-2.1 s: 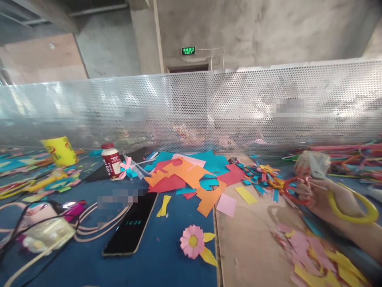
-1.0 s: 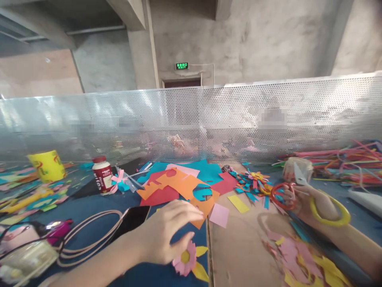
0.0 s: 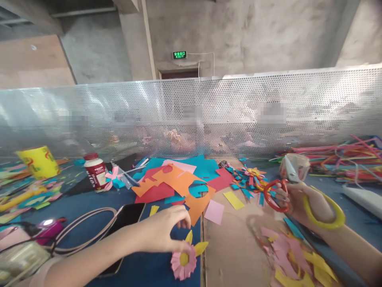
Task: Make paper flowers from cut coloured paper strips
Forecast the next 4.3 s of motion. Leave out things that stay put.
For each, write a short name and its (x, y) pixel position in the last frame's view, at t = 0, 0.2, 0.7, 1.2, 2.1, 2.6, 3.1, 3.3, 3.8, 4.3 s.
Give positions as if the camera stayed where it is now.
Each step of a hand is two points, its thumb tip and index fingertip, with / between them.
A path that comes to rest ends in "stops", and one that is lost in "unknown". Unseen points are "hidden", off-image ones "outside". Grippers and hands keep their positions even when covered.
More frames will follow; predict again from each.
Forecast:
scissors with yellow and red handles: (295, 187) (294, 185) (295, 186) (293, 186) (286, 185) (262, 180) (273, 177) (279, 175) (286, 174) (284, 175)
pink paper flower with yellow leaves: (184, 260) (184, 260) (188, 250) stops
notched red paper sheet: (221, 179) (221, 179) (221, 179) (221, 179) (221, 179) (223, 177) (223, 178) (224, 169) (192, 163) (176, 182)
orange paper with cut-outs: (177, 179) (177, 179) (177, 179) (177, 179) (170, 171) (179, 178) stops
left hand: (187, 251)/(186, 235) (188, 266)/(187, 246) (194, 227)/(201, 213) (199, 211)/(198, 206) (221, 181)/(215, 175) (223, 185)/(215, 172) (225, 183)/(219, 179) (224, 171)/(221, 168) (193, 162)/(191, 158) (178, 183)/(175, 177)
right hand: (287, 187)/(287, 189) (286, 187)/(286, 189) (286, 186)/(285, 186) (285, 187)/(285, 190) (272, 185)/(277, 195) (265, 193)/(267, 193) (278, 183)/(276, 190) (280, 186)/(283, 189) (280, 187)/(283, 188) (276, 186)/(282, 194)

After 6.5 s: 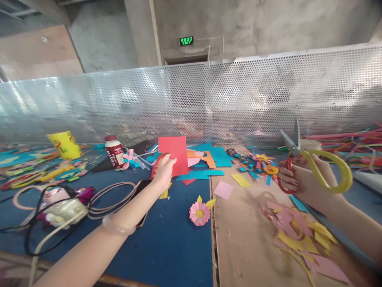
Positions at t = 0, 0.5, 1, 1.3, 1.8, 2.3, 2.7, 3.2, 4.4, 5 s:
scissors with yellow and red handles: (300, 155) (304, 162) (296, 159) (240, 153) (211, 174) (211, 176) (212, 176) (213, 176) (216, 175) (209, 191)
notched red paper sheet: (174, 155) (173, 154) (173, 149) (183, 121) (184, 113) (197, 119) (198, 118) (197, 118) (182, 109) (225, 146)
left hand: (179, 158)/(178, 155) (178, 158)/(179, 154) (175, 149)/(174, 150) (183, 128)/(183, 131) (183, 119)/(183, 122) (195, 126)/(195, 126) (196, 127)/(196, 127) (196, 126)/(196, 128) (185, 115)/(186, 123) (228, 145)/(229, 150)
right hand: (303, 156)/(290, 165) (302, 170)/(291, 163) (280, 170)/(275, 162) (227, 161)/(229, 160) (207, 184)/(207, 182) (206, 186)/(206, 183) (207, 186)/(207, 183) (207, 186)/(209, 183) (208, 182)/(209, 177) (208, 170)/(213, 161)

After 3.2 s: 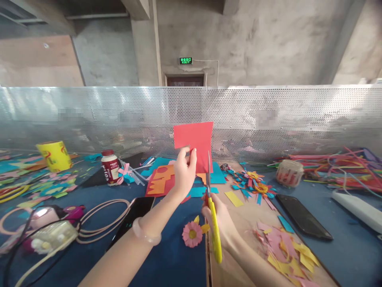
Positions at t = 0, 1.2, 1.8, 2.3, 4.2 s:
scissors with yellow and red handles: (209, 199) (212, 197) (207, 216) (197, 160) (182, 152)
notched red paper sheet: (196, 144) (184, 136) (221, 173) (192, 136) (171, 123)
multicoloured paper strip flower with yellow centre: (251, 175) (251, 175) (251, 175) (251, 175) (235, 154)
left hand: (196, 152)/(195, 153) (186, 142)/(187, 147) (224, 173)/(225, 177) (198, 144)/(199, 151) (175, 131)/(187, 131)
right hand: (204, 209)/(206, 206) (206, 204)/(206, 199) (206, 193)/(210, 184) (253, 161)/(253, 165) (243, 157)/(245, 150)

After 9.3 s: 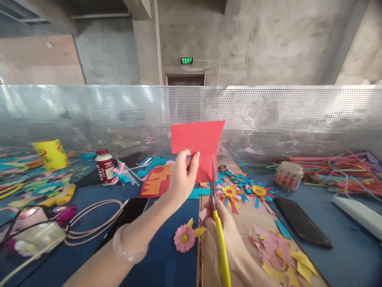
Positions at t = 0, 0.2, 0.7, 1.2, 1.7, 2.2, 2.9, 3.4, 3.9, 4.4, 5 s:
scissors with yellow and red handles: (215, 212) (215, 212) (216, 212) (216, 212) (216, 208) (215, 208) (217, 205) (219, 206) (220, 207) (214, 211) (251, 206)
notched red paper sheet: (199, 145) (200, 145) (199, 145) (201, 146) (197, 144) (199, 145) (203, 150) (203, 150) (203, 150) (193, 137) (193, 143)
left hand: (199, 156)/(197, 160) (199, 156)/(197, 160) (199, 156)/(197, 159) (199, 156)/(198, 159) (198, 155)/(196, 160) (200, 157)/(198, 162) (203, 160)/(201, 165) (204, 160)/(202, 164) (204, 161)/(202, 164) (191, 147)/(190, 153) (187, 150)/(184, 157)
right hand: (207, 219)/(206, 213) (207, 219)/(206, 214) (207, 220)/(206, 215) (207, 218)/(209, 218) (207, 212)/(210, 217) (203, 209)/(206, 215) (207, 205)/(207, 210) (211, 200)/(211, 212) (211, 203)/(216, 217) (205, 209)/(202, 220) (240, 215)/(246, 227)

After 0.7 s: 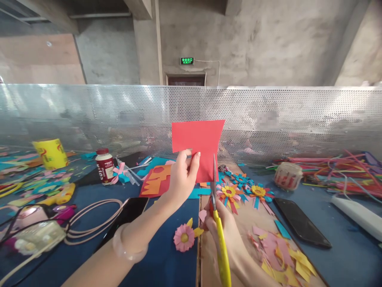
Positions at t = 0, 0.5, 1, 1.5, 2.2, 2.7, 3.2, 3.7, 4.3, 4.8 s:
scissors with yellow and red handles: (215, 212) (216, 212) (216, 208) (214, 208) (217, 205) (219, 206) (219, 206) (214, 211) (250, 206) (247, 209)
notched red paper sheet: (199, 145) (201, 146) (198, 144) (199, 145) (203, 150) (203, 150) (203, 150) (193, 137) (193, 143) (198, 151)
left hand: (199, 156)/(197, 159) (199, 156)/(198, 159) (199, 155)/(196, 160) (200, 157)/(198, 162) (204, 160)/(201, 165) (204, 160)/(202, 164) (205, 161)/(202, 164) (192, 147)/(190, 153) (187, 150)/(184, 157) (192, 156)/(194, 161)
right hand: (207, 220)/(206, 215) (207, 218)/(209, 218) (207, 212)/(210, 217) (203, 208)/(206, 215) (207, 205)/(207, 210) (211, 200)/(211, 212) (211, 203)/(216, 217) (205, 209)/(202, 220) (240, 215)/(246, 227) unknown

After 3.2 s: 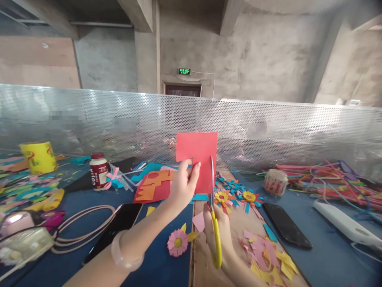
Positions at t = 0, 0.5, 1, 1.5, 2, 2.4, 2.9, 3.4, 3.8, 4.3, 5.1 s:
scissors with yellow and red handles: (213, 210) (208, 214) (240, 208) (237, 211) (234, 214) (231, 216) (218, 203) (221, 199) (225, 204) (228, 211) (235, 222)
notched red paper sheet: (199, 157) (190, 145) (190, 151) (194, 157) (196, 157) (190, 146) (194, 154) (203, 164) (207, 168) (208, 168) (187, 148)
left hand: (200, 167)/(198, 169) (188, 154)/(186, 160) (184, 157)/(181, 163) (188, 162)/(190, 167) (192, 160)/(192, 161) (188, 151)/(186, 157) (197, 159)/(192, 165) (206, 167)/(201, 175) (210, 172)/(205, 181) (211, 173)/(205, 182) (183, 152)/(181, 158)
right hand: (205, 206)/(209, 219) (199, 212)/(196, 223) (230, 217)/(236, 228) unknown

